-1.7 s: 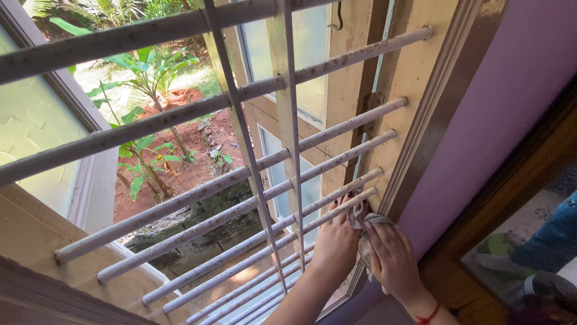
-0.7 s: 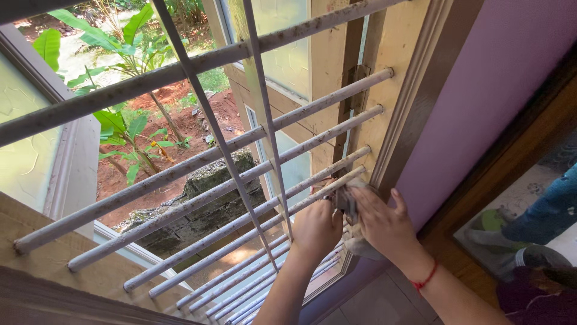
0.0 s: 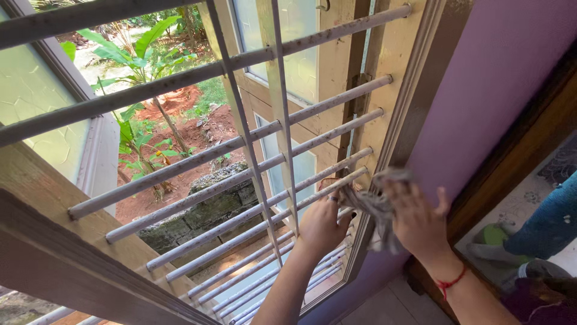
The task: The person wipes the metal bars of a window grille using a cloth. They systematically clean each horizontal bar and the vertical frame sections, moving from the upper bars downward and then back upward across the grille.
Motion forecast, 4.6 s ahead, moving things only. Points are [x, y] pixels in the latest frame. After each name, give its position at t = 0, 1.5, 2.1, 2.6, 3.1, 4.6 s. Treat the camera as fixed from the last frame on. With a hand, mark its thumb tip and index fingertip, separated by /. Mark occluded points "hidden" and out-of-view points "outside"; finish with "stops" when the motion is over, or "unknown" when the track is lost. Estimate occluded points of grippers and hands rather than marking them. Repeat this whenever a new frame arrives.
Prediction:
grey cleaning cloth: [379, 209] [275, 235] [281, 235] [276, 226] [296, 268] [343, 172]
left hand: [349, 216]/[336, 205] [268, 262]/[262, 238] [299, 263]/[278, 227] [311, 262]/[276, 223] [288, 285]/[275, 252] [267, 218]/[250, 210]
right hand: [389, 206]/[387, 181] [295, 213]/[286, 188] [287, 258]/[314, 202] [286, 255]/[307, 202] [307, 276]/[298, 265] [340, 193]/[339, 180]

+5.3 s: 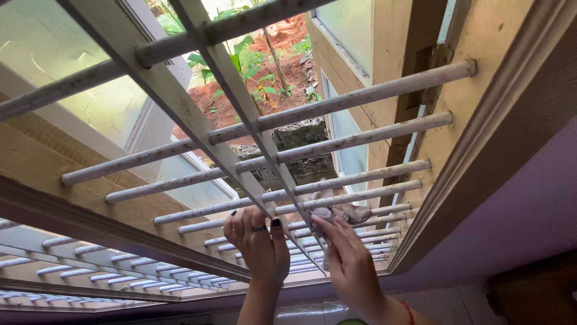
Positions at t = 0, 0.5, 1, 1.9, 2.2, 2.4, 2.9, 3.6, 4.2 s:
grey cleaning cloth: [338, 215] [346, 225] [330, 228] [331, 267] [324, 241] [321, 231] [304, 275] [295, 234] [288, 214]
left hand: [274, 219]/[270, 209] [278, 222]/[274, 209] [280, 225]/[275, 213] [279, 230]/[274, 215] [278, 231]/[274, 215] [283, 244]/[267, 225] [296, 287]/[301, 265] [259, 263]/[264, 234] [276, 229]/[288, 221]
right hand: [331, 245]/[320, 217] [316, 246]/[325, 222] [329, 228]/[332, 218] [325, 230]/[314, 206] [330, 259]/[328, 225] [331, 233]/[318, 201] [332, 295]/[322, 278] [295, 276]/[297, 238] [290, 250]/[289, 208]

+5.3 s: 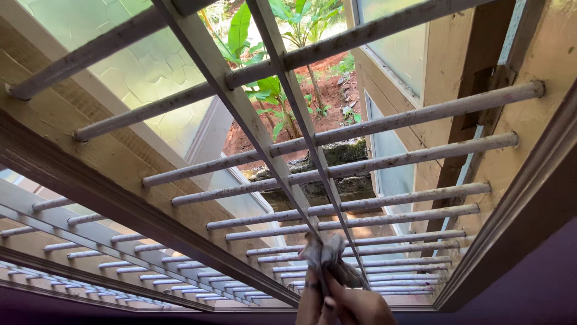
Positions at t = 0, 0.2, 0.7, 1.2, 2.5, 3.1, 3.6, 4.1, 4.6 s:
grey cleaning cloth: [326, 257] [317, 240] [318, 227] [314, 230] [240, 284] [245, 280] [236, 287] [239, 287] [271, 274]
left hand: [319, 288]/[328, 250] [298, 267]/[318, 242] [309, 256]/[316, 231] [332, 261]/[322, 233] [224, 307]/[213, 282] [232, 301]/[235, 284] [251, 295]/[249, 281] [247, 296]/[243, 283] [252, 293]/[261, 279]
right hand: [335, 294]/[325, 268] [340, 260]/[333, 234] [315, 263]/[308, 224] [322, 273]/[314, 244] [246, 275]/[238, 245] [217, 271]/[225, 246] [218, 254]/[213, 219] [233, 262]/[239, 223] [244, 295]/[231, 262]

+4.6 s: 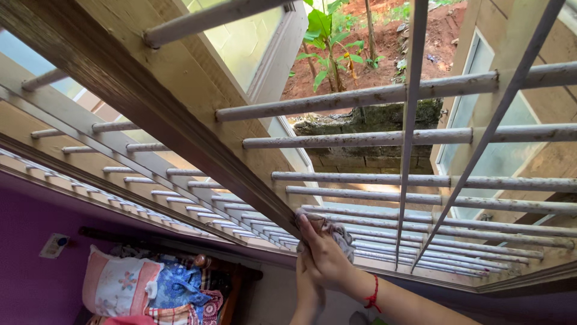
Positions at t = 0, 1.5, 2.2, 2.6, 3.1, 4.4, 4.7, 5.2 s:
grey cleaning cloth: [334, 237] [308, 254] [325, 250] [318, 253] [321, 258] [326, 230] [315, 254] [314, 259]
left hand: [306, 248]/[313, 237] [295, 266]/[294, 252] [307, 257]/[311, 243] [306, 265]/[308, 250] [309, 268]/[310, 254] [286, 267]/[288, 252] [285, 269]/[287, 255] [278, 275]/[282, 262]
right hand: [306, 251]/[303, 216] [324, 222]/[335, 187] [314, 256]/[320, 216] [319, 255]/[339, 215] [334, 235]/[339, 193] [288, 229]/[304, 209] [299, 247]/[313, 227] [298, 253]/[316, 232]

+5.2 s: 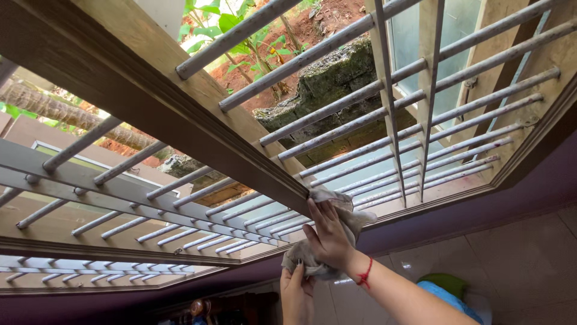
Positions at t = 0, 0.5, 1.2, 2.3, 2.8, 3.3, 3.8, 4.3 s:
grey cleaning cloth: [325, 230] [304, 264] [325, 197] [357, 204] [317, 183] [301, 160] [310, 174] [313, 187]
left hand: [298, 265]/[297, 251] [285, 262]/[286, 249] [299, 284]/[304, 270] [312, 266]/[315, 250] [287, 214]/[257, 203] [289, 201]/[264, 191] [284, 212]/[261, 199] [284, 213]/[265, 204]
right hand: [305, 229]/[312, 198] [335, 297]/[330, 287] [317, 222]/[320, 208] [377, 212]/[365, 194] [333, 206]/[326, 203] [306, 146]/[291, 145] [302, 172]/[294, 161] [306, 187]/[301, 181]

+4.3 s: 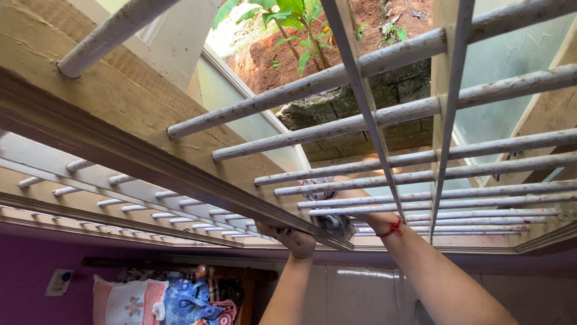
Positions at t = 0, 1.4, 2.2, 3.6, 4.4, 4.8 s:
grey cleaning cloth: [325, 203] [345, 233] [323, 226] [343, 224] [338, 225] [352, 227]
left hand: [288, 228]/[271, 211] [298, 226]/[281, 210] [294, 226]/[288, 208] [298, 223]/[275, 209] [297, 225]/[282, 209] [302, 228]/[276, 214]
right hand: [317, 202]/[314, 194] [343, 242]/[343, 234] [337, 245]/[324, 226] [347, 221]/[345, 221] [351, 224]/[338, 218] [373, 238]/[358, 221]

